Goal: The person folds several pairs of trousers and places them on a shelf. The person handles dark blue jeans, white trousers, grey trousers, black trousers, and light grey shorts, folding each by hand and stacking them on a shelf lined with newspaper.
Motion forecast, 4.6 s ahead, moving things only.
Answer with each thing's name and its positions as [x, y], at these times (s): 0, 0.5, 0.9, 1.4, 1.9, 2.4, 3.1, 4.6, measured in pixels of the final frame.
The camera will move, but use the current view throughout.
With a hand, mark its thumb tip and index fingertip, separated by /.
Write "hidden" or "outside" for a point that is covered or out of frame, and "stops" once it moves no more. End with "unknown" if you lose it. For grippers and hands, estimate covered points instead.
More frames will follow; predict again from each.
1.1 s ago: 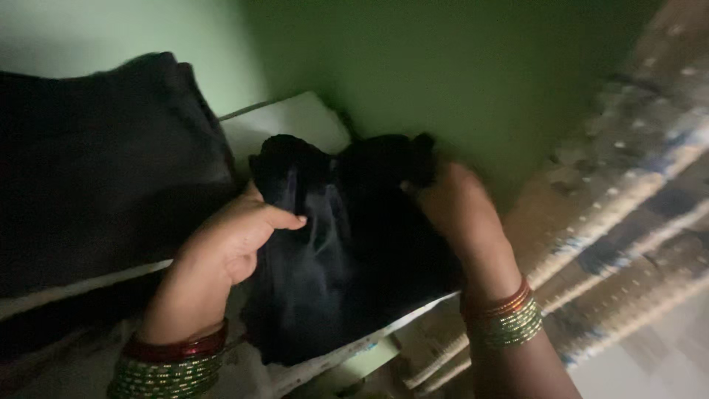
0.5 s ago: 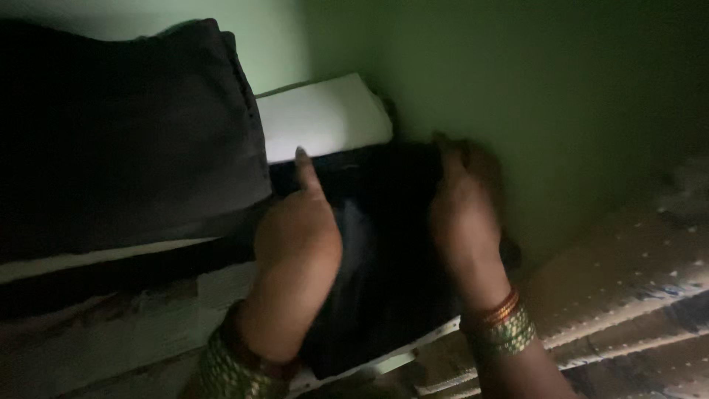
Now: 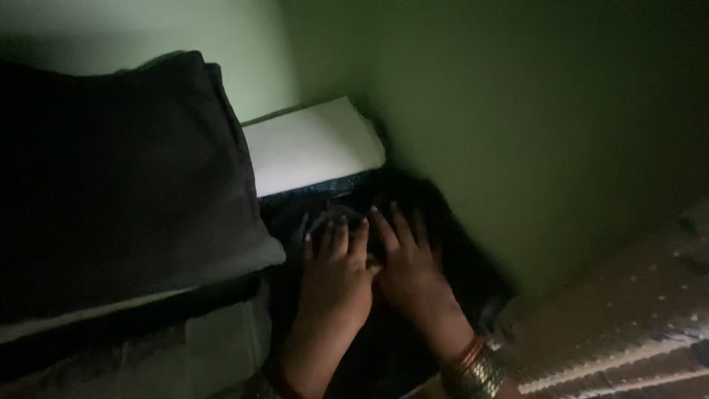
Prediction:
folded black shorts: [382, 299] [389, 294] [379, 289] [368, 297] [377, 293] [368, 294] [331, 282] [332, 262]
left hand: [379, 265]/[367, 222] [346, 245]/[345, 215] [342, 229]/[323, 198] [330, 218]/[308, 217] [305, 203]/[296, 180] [352, 229]/[337, 211] [390, 333]/[388, 291] [342, 345]/[366, 329]
right hand: [366, 261]/[373, 207] [390, 276]/[394, 246] [350, 242]/[359, 201] [367, 216]/[378, 173] [413, 199]/[414, 174] [352, 242]/[365, 208] [431, 248]/[439, 248] [470, 305]/[462, 299]

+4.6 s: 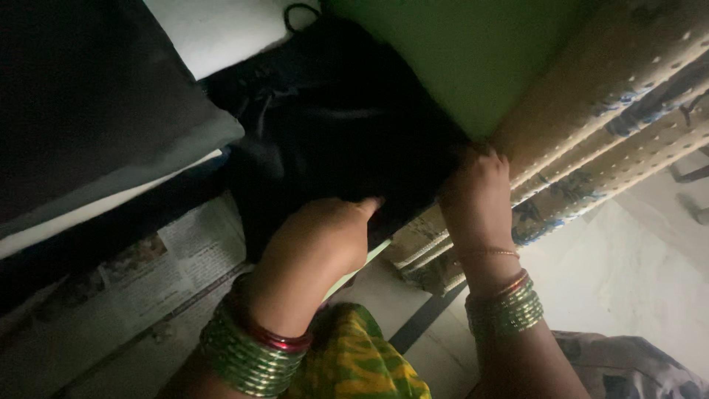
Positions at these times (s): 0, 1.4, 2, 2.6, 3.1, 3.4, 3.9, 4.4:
folded black shorts: [338, 139] [373, 161] [361, 195] [361, 195] [361, 195] [361, 195] hidden hidden
left hand: [354, 220]/[371, 206] [345, 291]/[379, 235] [479, 261]/[491, 216] [637, 365]/[681, 310] outside outside outside outside
right hand: [459, 172]/[452, 168] [426, 200]/[435, 175] [502, 259]/[517, 229] outside outside outside outside outside

